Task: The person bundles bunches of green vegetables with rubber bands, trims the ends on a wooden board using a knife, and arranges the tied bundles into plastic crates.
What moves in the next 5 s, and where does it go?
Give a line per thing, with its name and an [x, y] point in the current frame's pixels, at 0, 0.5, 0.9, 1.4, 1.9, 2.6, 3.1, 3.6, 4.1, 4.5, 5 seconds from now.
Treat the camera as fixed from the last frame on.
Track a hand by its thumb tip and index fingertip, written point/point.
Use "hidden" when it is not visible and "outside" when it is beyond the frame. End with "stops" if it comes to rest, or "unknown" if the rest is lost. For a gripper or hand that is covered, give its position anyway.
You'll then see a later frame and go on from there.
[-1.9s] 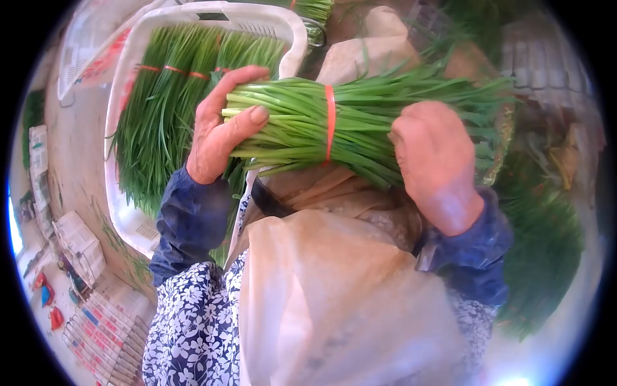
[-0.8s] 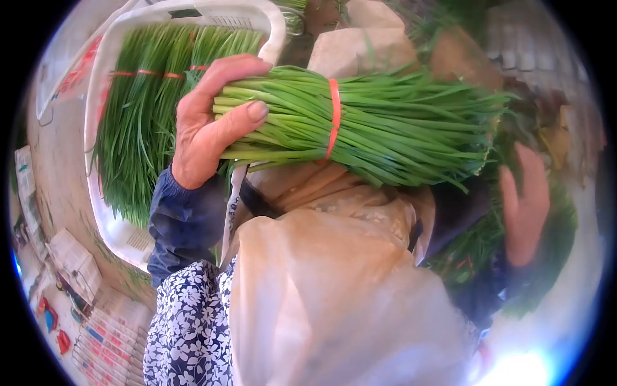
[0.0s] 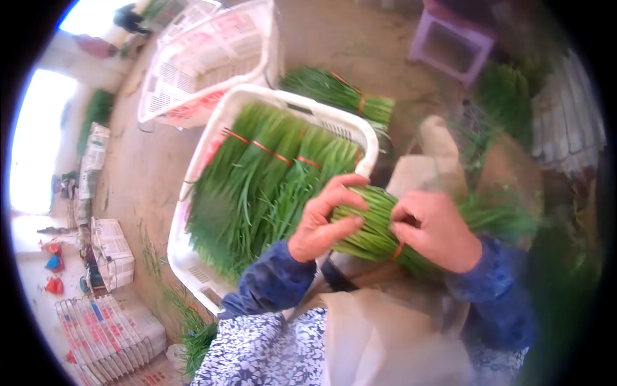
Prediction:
trimmed chive bundle with red tie: [410, 232] [403, 236] [406, 237] [410, 239] [403, 242] [407, 243] [412, 235] [400, 241] [407, 243] [410, 235] [396, 234]
left hand: [359, 225]/[365, 209] [362, 225]/[360, 208] [357, 220]/[356, 213] [354, 204]/[360, 190] [352, 197]/[360, 179] [353, 197]/[359, 189] [356, 195]/[362, 189] [352, 188]/[363, 188] [327, 182]/[352, 174] [334, 175]/[360, 178] [333, 172]/[361, 175]
right hand: [398, 230]/[398, 221] [367, 210]/[367, 206] [400, 195]/[377, 164] [360, 199]/[362, 201] [401, 219]/[397, 208] [392, 213]/[386, 220] [460, 188]/[463, 176] [400, 231]/[402, 224] [352, 206]/[358, 209] [500, 243]/[499, 231] [375, 238]/[381, 235]

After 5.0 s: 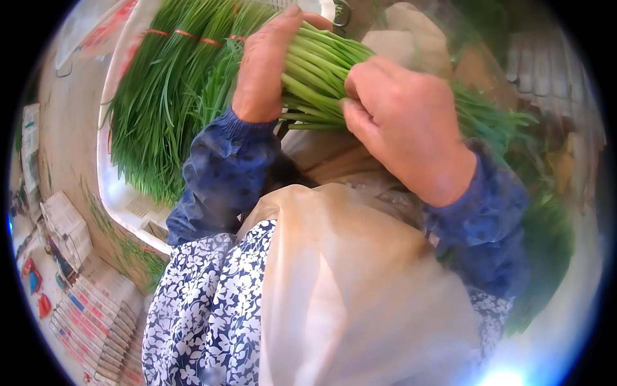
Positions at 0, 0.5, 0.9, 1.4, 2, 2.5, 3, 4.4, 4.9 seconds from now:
trimmed chive bundle with red tie: [381, 96] [382, 100] [388, 118] [400, 112] [403, 110] [405, 110] [421, 119] [413, 118] [414, 117]
left hand: [285, 13]/[323, 24] [265, 10]/[323, 10] [211, 38]/[288, 35] [292, 24]/[323, 10] [304, 21]/[334, 18] [309, 101]/[343, 75] [337, 86]/[338, 75] [312, 68]/[325, 50] [314, 51]/[326, 37]
right hand: [350, 101]/[361, 94] [362, 97]/[368, 88] [290, 83]/[306, 92] [489, 177]/[485, 159] [393, 167]/[434, 115] [414, 158]/[415, 148] [433, 167]/[441, 150] [428, 159]/[437, 155] [437, 157]/[445, 150]

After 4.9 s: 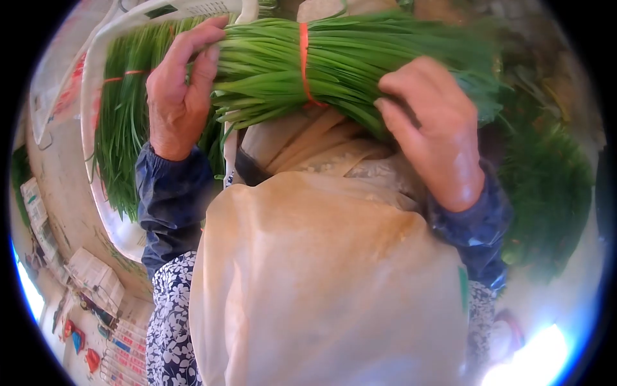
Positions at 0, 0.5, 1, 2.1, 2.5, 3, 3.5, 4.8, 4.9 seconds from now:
trimmed chive bundle with red tie: [337, 66] [335, 68] [323, 69] [379, 36] [332, 52] [330, 95] [337, 98] outside [345, 9]
left hand: [211, 48]/[218, 30] [218, 49]/[221, 35] [208, 65]/[218, 46] [315, 73]/[322, 38] [277, 79]/[286, 63] [298, 129]/[292, 95] [289, 148]/[289, 70] unknown
right hand: [390, 102]/[391, 90] [374, 91]/[379, 79] [375, 95]/[370, 85] [520, 122]/[534, 112] [374, 113]/[375, 77] [345, 92]/[343, 77] [333, 92]/[333, 83] [424, 53]/outside [366, 73]/outside

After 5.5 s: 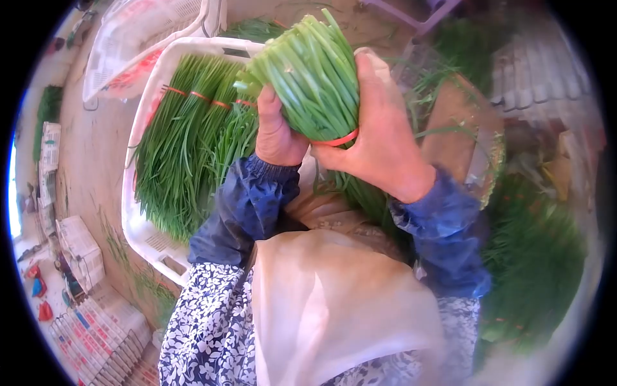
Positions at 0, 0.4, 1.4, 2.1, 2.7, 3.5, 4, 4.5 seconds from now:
trimmed chive bundle with red tie: [335, 130] [345, 147] [345, 144] [347, 143] [340, 144] [326, 139] [342, 152] [341, 149]
left hand: [258, 84]/[294, 54] [256, 106]/[243, 45] [267, 81]/[280, 63] [256, 82]/[273, 64] [254, 82]/[271, 65] [278, 135]/[226, 57] [294, 146]/[327, 100] [293, 144]/[326, 99]
right hand: [319, 145]/[358, 52] [338, 167]/[326, 84] [414, 82]/[425, 65] [407, 117]/[399, 122] [356, 145]/[355, 137] [333, 177]/[341, 89] [390, 156]/[390, 142] [376, 140]/[368, 128]

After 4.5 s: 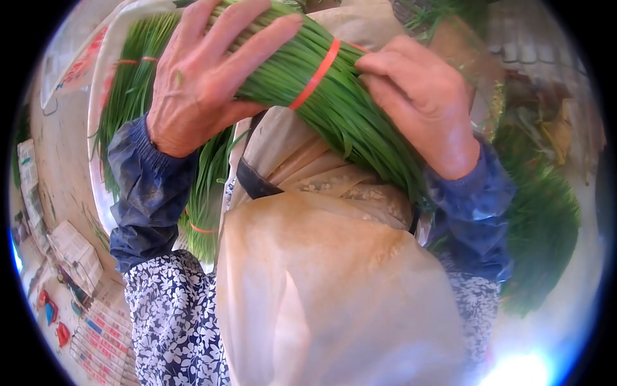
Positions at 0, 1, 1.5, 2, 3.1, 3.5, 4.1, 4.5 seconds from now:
trimmed chive bundle with red tie: [328, 89] [460, 91] [535, 100] [315, 79] [120, 181] [100, 240] [122, 205] [125, 185]
tied chive bundle with red band: [207, 183] [207, 183] [207, 183] [207, 183] [225, 184] [216, 194] [219, 199] [219, 199]
left hand: [258, 89]/[300, 19] [252, 91]/[298, 28] [256, 92]/[310, 31] [138, 162]/[137, 154] [217, 233]/[205, 213] [224, 232]/[188, 221] [192, 238]/[172, 216] [171, 206]/[161, 179]
right hand: [378, 76]/[367, 59] [306, 41]/[309, 31] [454, 15]/outside [351, 88]/[358, 2] [182, 102]/[126, 137] [117, 176]/[99, 193] [178, 209]/[160, 210] [186, 211]/[175, 208]

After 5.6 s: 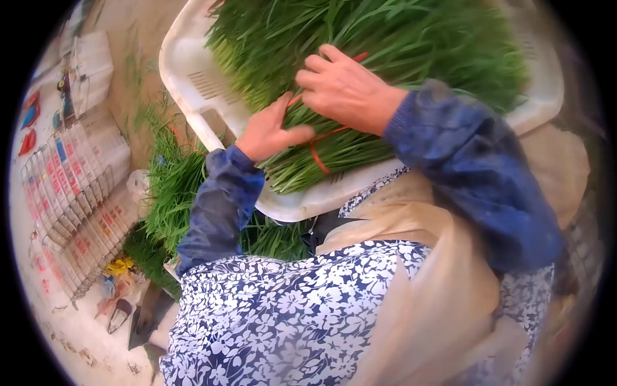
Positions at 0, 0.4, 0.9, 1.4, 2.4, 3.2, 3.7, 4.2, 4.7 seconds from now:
trimmed chive bundle with red tie: [371, 96] [340, 107] [404, 80] [522, 60] hidden hidden hidden hidden hidden
untrimmed chive bunch with red tie: hidden hidden hidden hidden hidden [466, 325] [466, 325] [458, 315] [473, 342]
left hand: [310, 128]/[293, 89] [293, 120]/[289, 100] [298, 121]/[283, 95] [408, 111]/[398, 37] [481, 156]/[501, 120] [494, 92]/[503, 54] [515, 75]/[519, 39] [533, 62]/[534, 30] unknown
right hand: [328, 104]/[321, 98] [342, 108]/[340, 101] [353, 75]/[351, 32] [427, 51]/[445, 23] [545, 348]/[551, 354] [422, 314]/[422, 314] [423, 279]/[426, 287] [420, 284]/[421, 296] [448, 308]/[445, 311]

